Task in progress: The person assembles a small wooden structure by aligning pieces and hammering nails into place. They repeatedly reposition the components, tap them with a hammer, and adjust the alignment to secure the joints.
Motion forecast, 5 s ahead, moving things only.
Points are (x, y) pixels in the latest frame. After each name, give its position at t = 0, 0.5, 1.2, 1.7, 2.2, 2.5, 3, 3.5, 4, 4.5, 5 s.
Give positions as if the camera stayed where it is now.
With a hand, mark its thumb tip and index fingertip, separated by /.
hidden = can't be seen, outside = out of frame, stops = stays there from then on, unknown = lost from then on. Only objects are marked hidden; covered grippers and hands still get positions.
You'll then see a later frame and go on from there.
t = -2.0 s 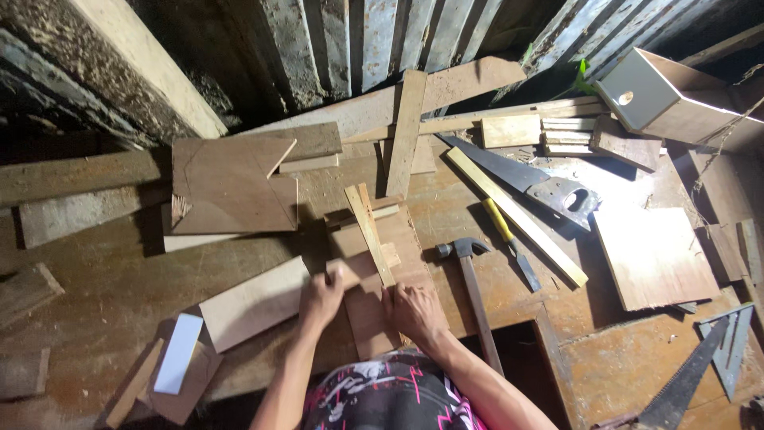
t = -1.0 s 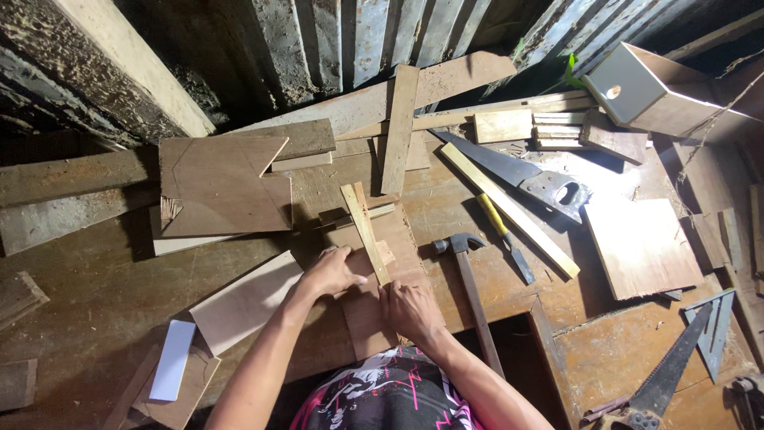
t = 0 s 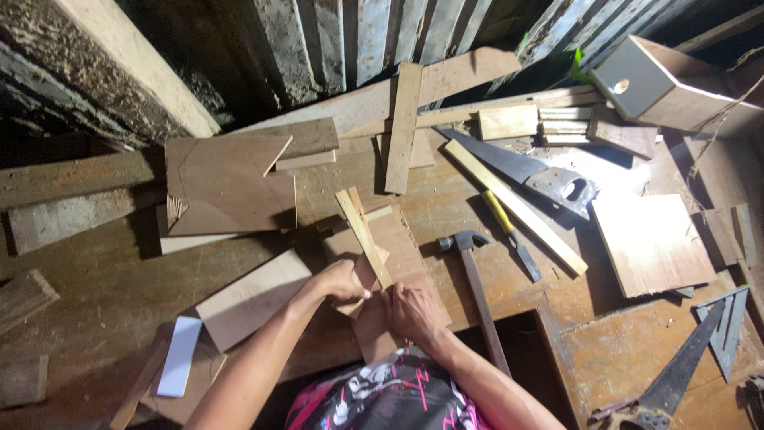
long thin wooden strip: (364, 240) (361, 236) (363, 240) (364, 235) (368, 237) (367, 236) (363, 229) (368, 228) (368, 217) (386, 227) (386, 226)
small rectangular wooden block: (366, 270) (367, 265) (370, 265) (374, 263) (375, 265) (376, 266) (377, 267) (381, 263) (379, 251) (391, 251) (388, 251)
left hand: (367, 292)/(349, 281) (367, 291)/(352, 278) (360, 296)/(351, 273) (370, 290)/(361, 278) (384, 290)/(361, 270) (381, 283)/(365, 275) (378, 287)/(375, 284) (378, 288)/(371, 288) (383, 261)/(361, 236) (395, 277)/(373, 247) (392, 270)/(367, 252)
right hand: (382, 289)/(398, 295) (382, 291)/(399, 296) (380, 297)/(402, 295) (389, 288)/(405, 287) (386, 291)/(406, 285) (387, 285)/(405, 286) (393, 272)/(402, 279) (401, 268)/(410, 280) (393, 257)/(399, 272) (400, 278)/(412, 276) (404, 287)/(418, 280)

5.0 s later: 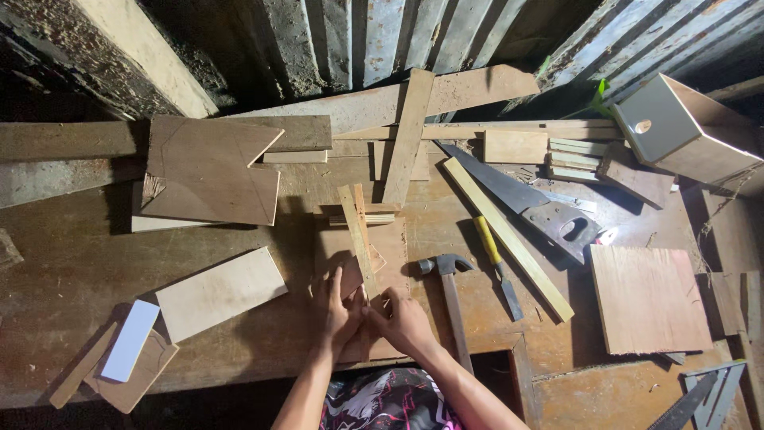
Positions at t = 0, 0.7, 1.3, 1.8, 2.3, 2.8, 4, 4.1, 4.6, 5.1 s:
long thin wooden strip: (359, 245) (361, 260) (352, 281) (352, 281) (352, 281) (352, 281) (352, 281) (352, 281) (352, 281) (320, 285)
small rectangular wooden block: (362, 269) (356, 282) (352, 292) (351, 293) (355, 292) (339, 297) (339, 297) (339, 297) (339, 297) (337, 288)
plywood panel with nailed end strips: (363, 287) (363, 287) (363, 287) (363, 287) (363, 287) (371, 285) (349, 285) (347, 279) (349, 283) (351, 289)
short pinkish wooden stick: (364, 337) (364, 337) (364, 337) (364, 337) (364, 337) (368, 351) (367, 355) (364, 347) (350, 333) (249, 302)
left hand: (361, 290)/(339, 266) (344, 285)/(326, 268) (374, 335)/(322, 292) (370, 324)/(327, 292) (364, 329)/(327, 294) (364, 373)/(358, 332) (367, 366)/(347, 362) (363, 365)/(344, 353) (356, 341)/(338, 335) (333, 288)/(322, 266)
right hand: (366, 310)/(384, 305) (374, 301)/(384, 304) (398, 306)/(415, 279) (400, 303)/(414, 278) (399, 300)/(414, 277) (400, 304)/(415, 277) (391, 309)/(389, 281) (390, 309)/(391, 283) (390, 307)/(384, 283) (377, 303)/(381, 293)

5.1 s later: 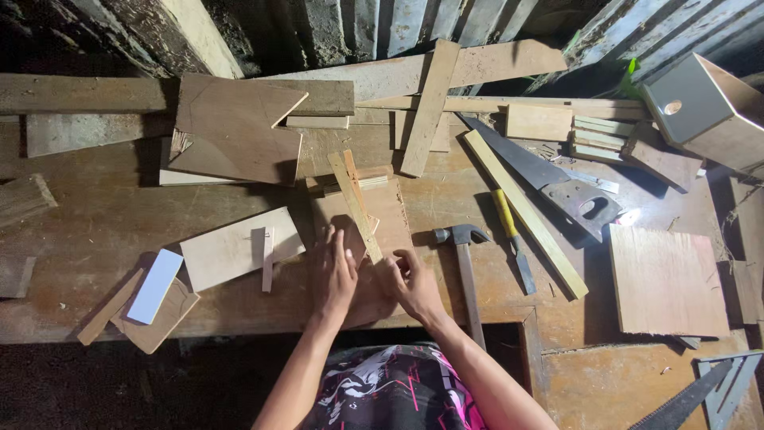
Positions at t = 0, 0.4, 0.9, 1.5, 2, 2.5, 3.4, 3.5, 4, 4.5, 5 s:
long thin wooden strip: (356, 209) (341, 219) (350, 208) (341, 187) (329, 127) (372, 136) (428, 143) (422, 141) (278, 171) (322, 157) (417, 114)
small rectangular wooden block: (357, 239) (348, 238) (352, 233) (351, 228) (355, 225) (356, 224) (354, 236) (348, 239) (325, 235) (336, 222) (394, 161)
short pale wooden stick: hidden hidden hidden hidden hidden hidden hidden hidden (317, 185) (341, 186) (419, 128)
left hand: (347, 249)/(337, 227) (360, 251)/(339, 225) (356, 245)/(341, 222) (361, 242)/(340, 221) (361, 245)/(344, 221) (360, 247)/(343, 223) (375, 256)/(344, 229) (368, 253)/(342, 231) (346, 240)/(338, 226) (357, 239)/(356, 218) (401, 182)/(393, 164)
right hand: (390, 265)/(394, 257) (368, 277)/(384, 276) (370, 279)/(388, 276) (379, 269)/(386, 251) (390, 172)/(397, 165) (427, 96)/(423, 109) (480, 205)/(476, 221) (477, 209)/(471, 225) (370, 250)/(353, 264) (363, 260)/(350, 284) (408, 281)/(404, 300)

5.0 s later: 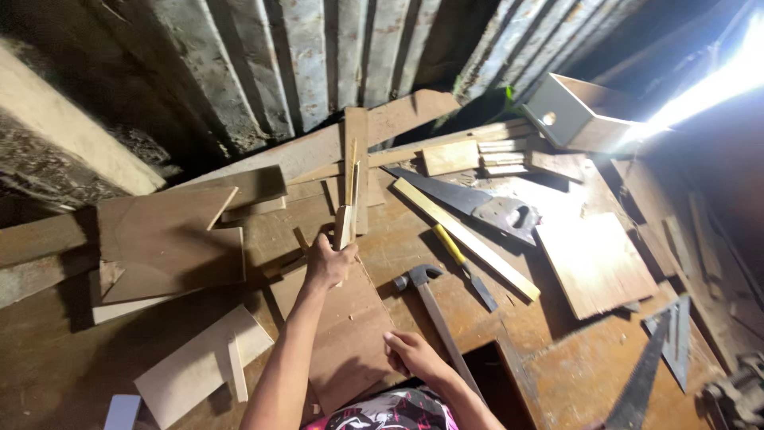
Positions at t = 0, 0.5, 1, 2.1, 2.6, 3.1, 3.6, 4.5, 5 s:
long thin wooden strip: (351, 191) (34, 254) outside stops
small rectangular wooden block: (343, 229) (73, 295) outside stops
plywood panel with nailed end strips: (338, 328) (338, 328) (338, 328) (345, 347) (347, 354) (352, 346) (343, 356) (340, 353) (348, 355)
claw hammer: (437, 318) (444, 313) (450, 309) (428, 249) (318, 236) (301, 278) (307, 259) (309, 247) (297, 250)
short pale wooden stick: (356, 195) (15, 247) outside stops
left hand: (354, 241)/(342, 227) (124, 283)/(71, 290) (86, 310)/(38, 325) (334, 283)/(323, 257) (332, 292)/(319, 263) (319, 255)/(316, 267) (330, 289)/(320, 267) (324, 286)/(314, 266) (325, 279)/(320, 259)
right hand: (388, 332)/(390, 352) (442, 339)/(463, 328) (454, 352)/(467, 337) (450, 219)/(434, 212) (265, 239)/(268, 224) (202, 327)/(214, 303) (244, 274)/(254, 260) (262, 238)/(275, 243) (237, 252)/(233, 246)

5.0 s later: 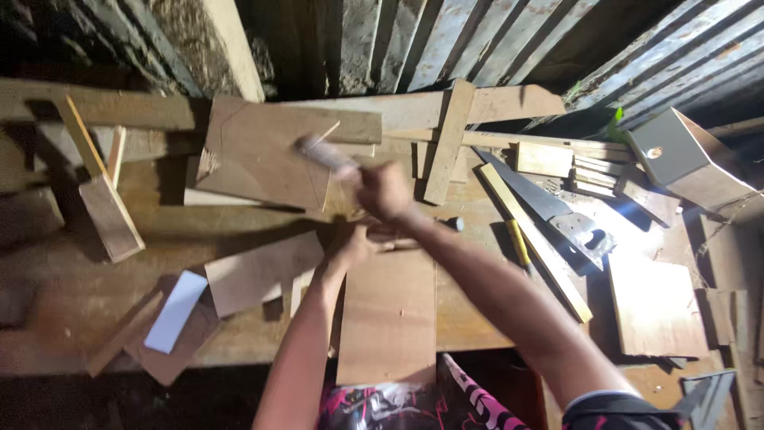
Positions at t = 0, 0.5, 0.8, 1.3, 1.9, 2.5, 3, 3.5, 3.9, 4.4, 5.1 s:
plywood panel with nailed end strips: (388, 311) (388, 307) (387, 311) (397, 318) (386, 311) (397, 297) (387, 310) (389, 312) (393, 310) (392, 304) (391, 312)
claw hammer: (388, 195) (427, 180) (402, 194) (388, 236) (387, 209) (392, 219) (424, 194) (377, 217) (390, 218) (445, 176) (380, 219)
left hand: (388, 235)/(388, 215) (383, 246)/(385, 229) (375, 246)/(384, 227) (381, 241)/(381, 229) (391, 239)/(386, 228) (388, 238)/(383, 222) (390, 249)/(381, 225) (381, 229)/(375, 216) (391, 232)/(385, 217) (390, 240)/(387, 223) (383, 239)/(376, 226)
right hand: (343, 175)/(337, 170) (429, 140)/(397, 154) (374, 182)/(375, 184) (305, 225)/(321, 214) (338, 205)/(341, 197) (345, 203)/(361, 202) (407, 181)/(409, 192) (311, 209)/(317, 199) (331, 207)/(342, 203) (425, 162)/(422, 187) (340, 209)/(341, 200)

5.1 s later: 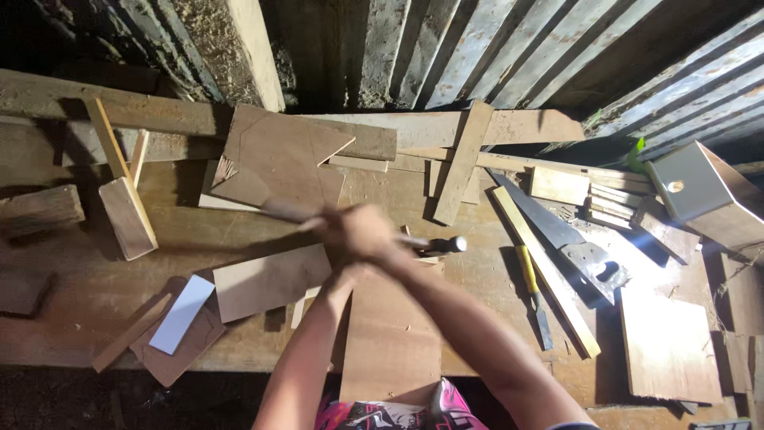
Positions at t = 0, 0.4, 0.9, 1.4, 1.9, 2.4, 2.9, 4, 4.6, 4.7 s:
plywood panel with nailed end strips: (393, 327) (397, 322) (400, 318) (386, 308) (386, 323) (388, 315) (389, 330) (396, 333) (398, 323) (395, 316)
claw hammer: (384, 234) (389, 236) (389, 229) (390, 198) (369, 211) (428, 217) (463, 212) (441, 217) (436, 216) (501, 219)
left hand: (388, 254)/(382, 240) (388, 251)/(378, 238) (393, 251)/(385, 236) (390, 252)/(383, 235) (391, 250)/(382, 232) (388, 256)/(384, 239) (389, 264)/(390, 249) (399, 262)/(400, 245) (397, 258)/(398, 237) (398, 260)/(399, 239)
right hand: (345, 222)/(346, 213) (310, 229)/(323, 221) (325, 209)/(332, 203) (341, 187)/(352, 192) (354, 192)/(355, 185) (417, 182)/(406, 201) (451, 184)/(438, 193) (448, 200)/(433, 212) (492, 198)/(468, 203) (571, 195)/(523, 205)

